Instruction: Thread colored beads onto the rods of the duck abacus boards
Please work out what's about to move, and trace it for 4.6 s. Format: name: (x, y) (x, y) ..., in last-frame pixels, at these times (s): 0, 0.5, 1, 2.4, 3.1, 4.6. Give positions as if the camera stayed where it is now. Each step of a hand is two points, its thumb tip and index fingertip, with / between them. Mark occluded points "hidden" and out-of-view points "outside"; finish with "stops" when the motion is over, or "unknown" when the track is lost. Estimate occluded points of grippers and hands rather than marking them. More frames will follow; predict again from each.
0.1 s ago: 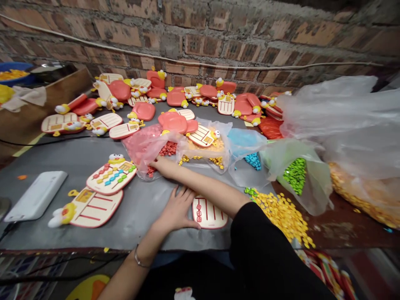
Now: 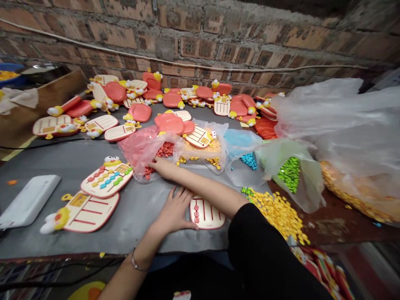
right hand: (149, 166)/(147, 164) (205, 173)/(204, 174) (217, 195)/(216, 198) (216, 170)/(212, 170) (220, 191)/(216, 193) (207, 207)/(208, 205)

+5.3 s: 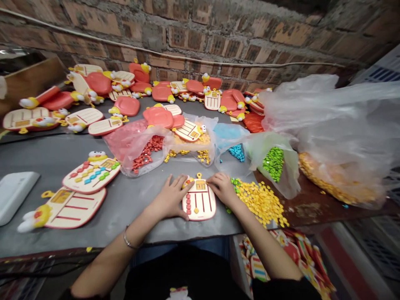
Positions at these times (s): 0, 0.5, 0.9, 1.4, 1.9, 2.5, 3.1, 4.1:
right hand: (208, 183)/(205, 185) (195, 202)/(195, 198) (201, 162)/(197, 161) (207, 178)/(203, 178) (205, 191)/(204, 192) (204, 160)/(200, 163) (209, 178)/(207, 177) (207, 190)/(204, 188)

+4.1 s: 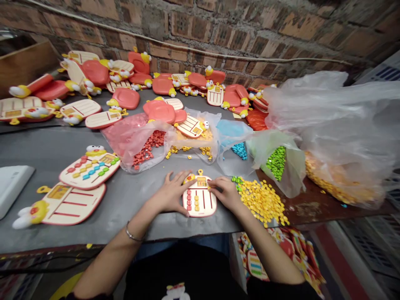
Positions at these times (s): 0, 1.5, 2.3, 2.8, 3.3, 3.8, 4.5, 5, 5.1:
blue bead: hidden hidden hidden (212, 185) (207, 209) stops
left hand: (191, 215)/(198, 180) (196, 220)/(206, 191) (195, 220)/(206, 190) (196, 220)/(206, 187) (196, 220)/(205, 189) stops
right hand: (210, 188)/(207, 185) (228, 162)/(226, 162) (207, 180)/(203, 181) (212, 187)/(210, 188) (210, 197)/(208, 191) (227, 163)/(224, 160) (210, 186)/(208, 190) (223, 171)/(221, 171) (226, 162)/(224, 161)

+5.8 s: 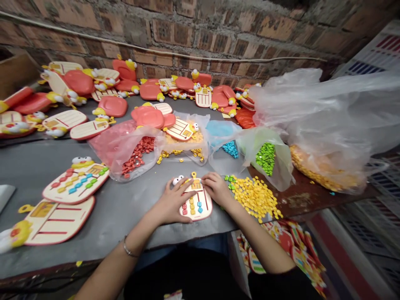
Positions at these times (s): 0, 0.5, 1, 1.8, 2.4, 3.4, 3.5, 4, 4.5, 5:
right hand: (203, 184)/(200, 187) (200, 195)/(198, 188) (211, 154)/(208, 154) (202, 188)/(201, 190) (212, 188)/(210, 191) (218, 207)/(215, 204) (221, 209)/(218, 207) (201, 181)/(201, 181) (210, 185)/(207, 186) (205, 189)/(202, 188)

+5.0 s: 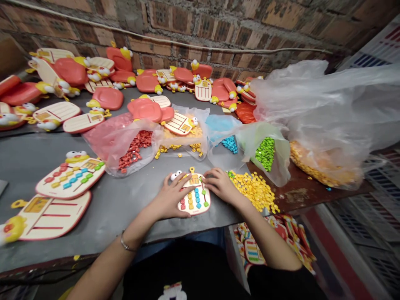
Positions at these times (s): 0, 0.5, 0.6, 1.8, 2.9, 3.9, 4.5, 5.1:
right hand: (203, 185)/(200, 184) (224, 193)/(221, 193) (224, 191)/(221, 192) (222, 183)/(219, 184) (238, 175)/(236, 176) (213, 183)/(209, 184) (213, 183)/(211, 186) (202, 176)/(202, 179)

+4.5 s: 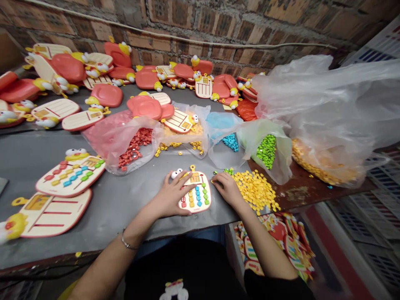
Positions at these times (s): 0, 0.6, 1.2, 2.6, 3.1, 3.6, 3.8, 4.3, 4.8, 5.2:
cream and red duck abacus board: hidden hidden hidden (142, 106) (150, 102) (178, 190) (183, 190) (183, 192) (182, 189) (183, 188)
left hand: (190, 213)/(197, 185) (192, 214)/(197, 186) (193, 215)/(198, 185) (163, 123)/(160, 120) (164, 101)/(158, 93) (182, 158)/(182, 160) (182, 164)/(184, 161) (171, 181)/(173, 172) (172, 199)/(178, 170) (172, 198)/(179, 170)
right hand: (214, 181)/(212, 183) (203, 174)/(203, 177) (203, 177)/(200, 173) unknown

